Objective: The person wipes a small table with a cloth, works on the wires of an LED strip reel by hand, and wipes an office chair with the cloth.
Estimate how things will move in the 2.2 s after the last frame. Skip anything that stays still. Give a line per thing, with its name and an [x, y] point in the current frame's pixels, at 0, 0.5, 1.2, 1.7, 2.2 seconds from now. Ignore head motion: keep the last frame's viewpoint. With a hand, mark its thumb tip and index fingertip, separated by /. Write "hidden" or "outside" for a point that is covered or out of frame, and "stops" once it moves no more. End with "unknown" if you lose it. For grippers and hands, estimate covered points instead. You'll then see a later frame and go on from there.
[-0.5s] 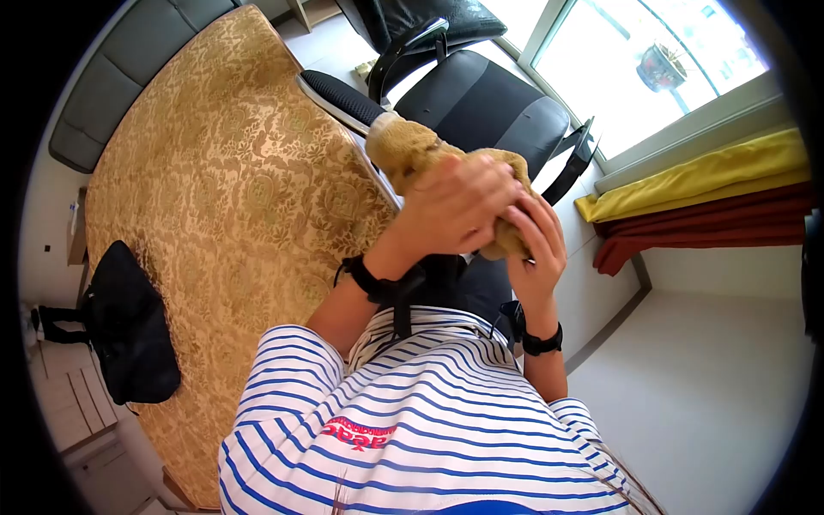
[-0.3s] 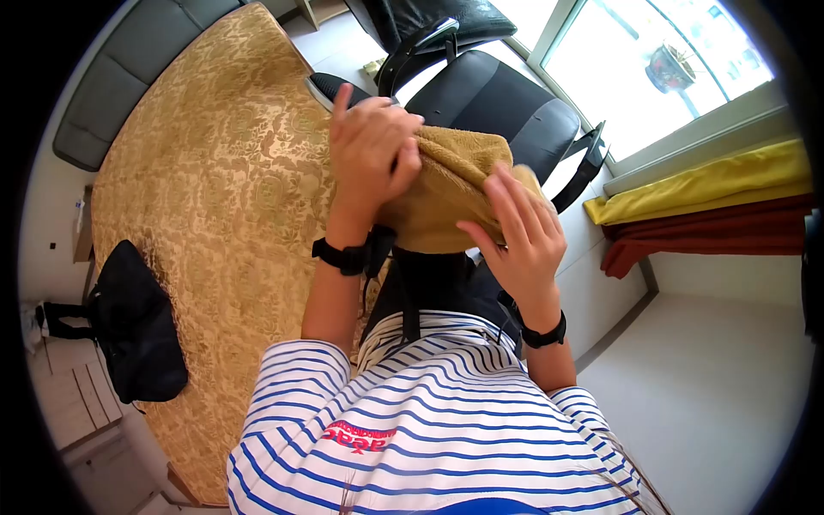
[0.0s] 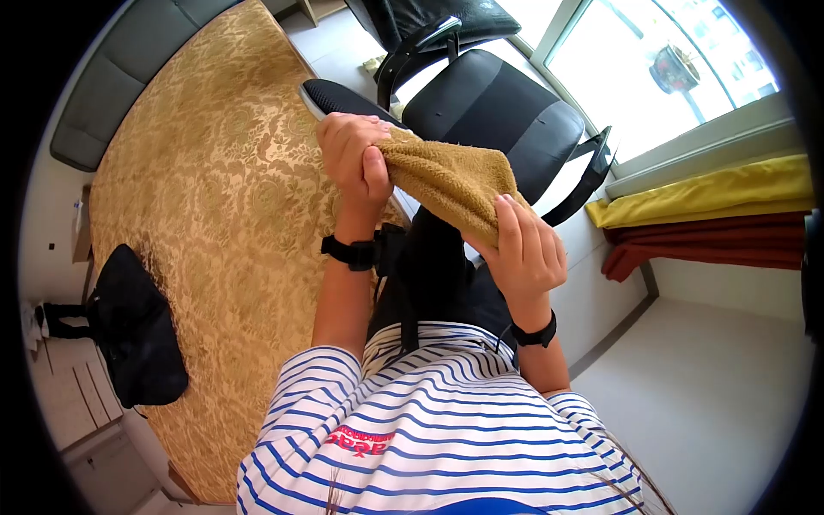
tan cloth: [453, 183] [520, 168] [602, 205] [592, 213] [489, 125]
left hand: [375, 145]/[383, 135] [459, 112]/[453, 120] [570, 182]/[554, 182] [572, 200]/[562, 177] [476, 170]/[476, 148]
right hand: [472, 221]/[501, 197] [538, 202]/[575, 182] [610, 242]/[637, 209] [608, 226]/[638, 209] [466, 155]/[494, 136]

